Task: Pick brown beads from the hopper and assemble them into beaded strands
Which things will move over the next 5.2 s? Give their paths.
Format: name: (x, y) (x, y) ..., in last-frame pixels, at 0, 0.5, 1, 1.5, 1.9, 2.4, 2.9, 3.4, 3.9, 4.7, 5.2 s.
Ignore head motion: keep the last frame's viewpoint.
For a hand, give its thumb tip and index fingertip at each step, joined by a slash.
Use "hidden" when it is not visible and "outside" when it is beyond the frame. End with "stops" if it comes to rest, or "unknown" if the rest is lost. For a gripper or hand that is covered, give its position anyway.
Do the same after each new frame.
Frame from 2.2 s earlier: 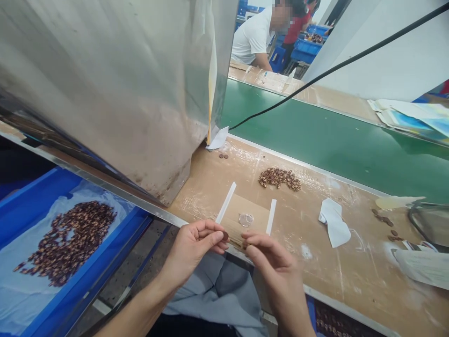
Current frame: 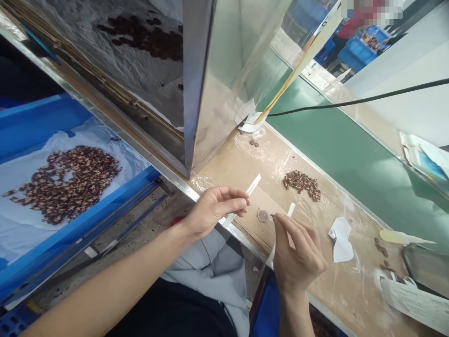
flat brown bead: (245, 206) (245, 206) (245, 206) (246, 207) (248, 213) (269, 234) (280, 241) (279, 240) (277, 239) (277, 237) (281, 239)
small copper-brown bead piece: (272, 215) (272, 217) (272, 217) (272, 217) (271, 216) (296, 247) (300, 251) (296, 246) (290, 242) (285, 240) (286, 242)
left hand: (251, 203)/(248, 198) (251, 203)/(249, 198) (251, 204)/(249, 200) (251, 204)/(250, 198) (254, 212)/(252, 208) (273, 232)/(266, 228) (284, 238)/(277, 235) (282, 235)/(273, 234) (283, 234)/(272, 232) (282, 233)/(272, 231) (289, 235)/(277, 235)
right hand: (278, 218)/(275, 216) (279, 219)/(276, 217) (278, 222)/(277, 221) (279, 223)/(275, 222) (280, 224)/(274, 221) (305, 246)/(303, 246) (308, 251)/(308, 249) (302, 248)/(301, 246) (294, 245)/(297, 243) (290, 243)/(292, 242) (288, 246)/(297, 248)

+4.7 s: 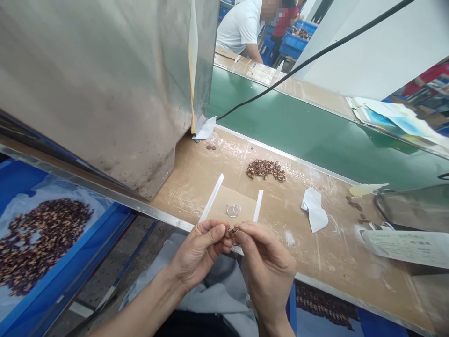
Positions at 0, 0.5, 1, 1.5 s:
left hand: (227, 226)/(227, 227) (229, 227)/(229, 229) (231, 225)/(229, 230) (227, 222)/(230, 237)

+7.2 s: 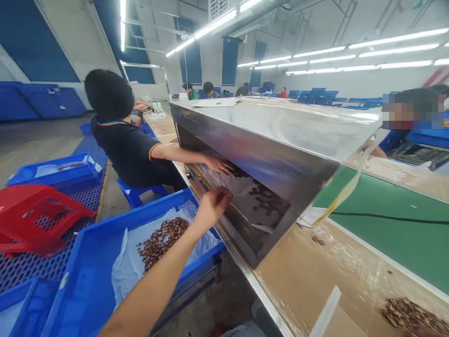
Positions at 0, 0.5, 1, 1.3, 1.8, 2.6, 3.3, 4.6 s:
flat brown bead: hidden hidden hidden outside outside (343, 336) stops
left hand: (231, 196)/(233, 201) (272, 212)/(266, 209) (254, 244)/(250, 242) (312, 332)/(310, 325) outside/(344, 330) (345, 331)/(347, 332) stops

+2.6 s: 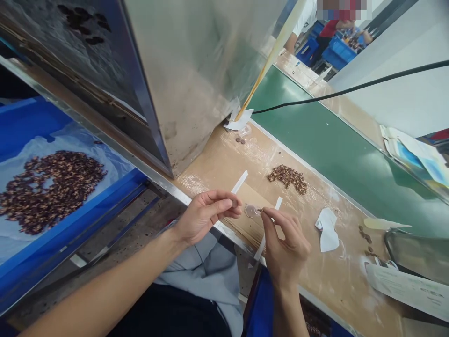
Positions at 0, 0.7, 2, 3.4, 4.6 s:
flat brown bead: (234, 205) (233, 205) (232, 204) (256, 232) (258, 233)
small copper-brown bead piece: (259, 212) (257, 211) (258, 212) (275, 238) (267, 235)
left hand: (235, 202)/(237, 201) (235, 202)/(237, 201) (235, 200)/(238, 199) (257, 229)/(253, 227) (260, 228)/(253, 226)
right hand: (267, 213)/(263, 211) (264, 212)/(261, 210) (264, 217)/(261, 214) (279, 238)/(281, 239) (274, 236)/(273, 237)

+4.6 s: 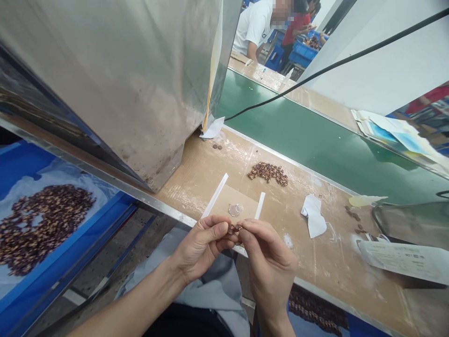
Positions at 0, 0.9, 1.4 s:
left hand: (230, 225)/(228, 224) (233, 225)/(229, 224) (228, 227)/(226, 248)

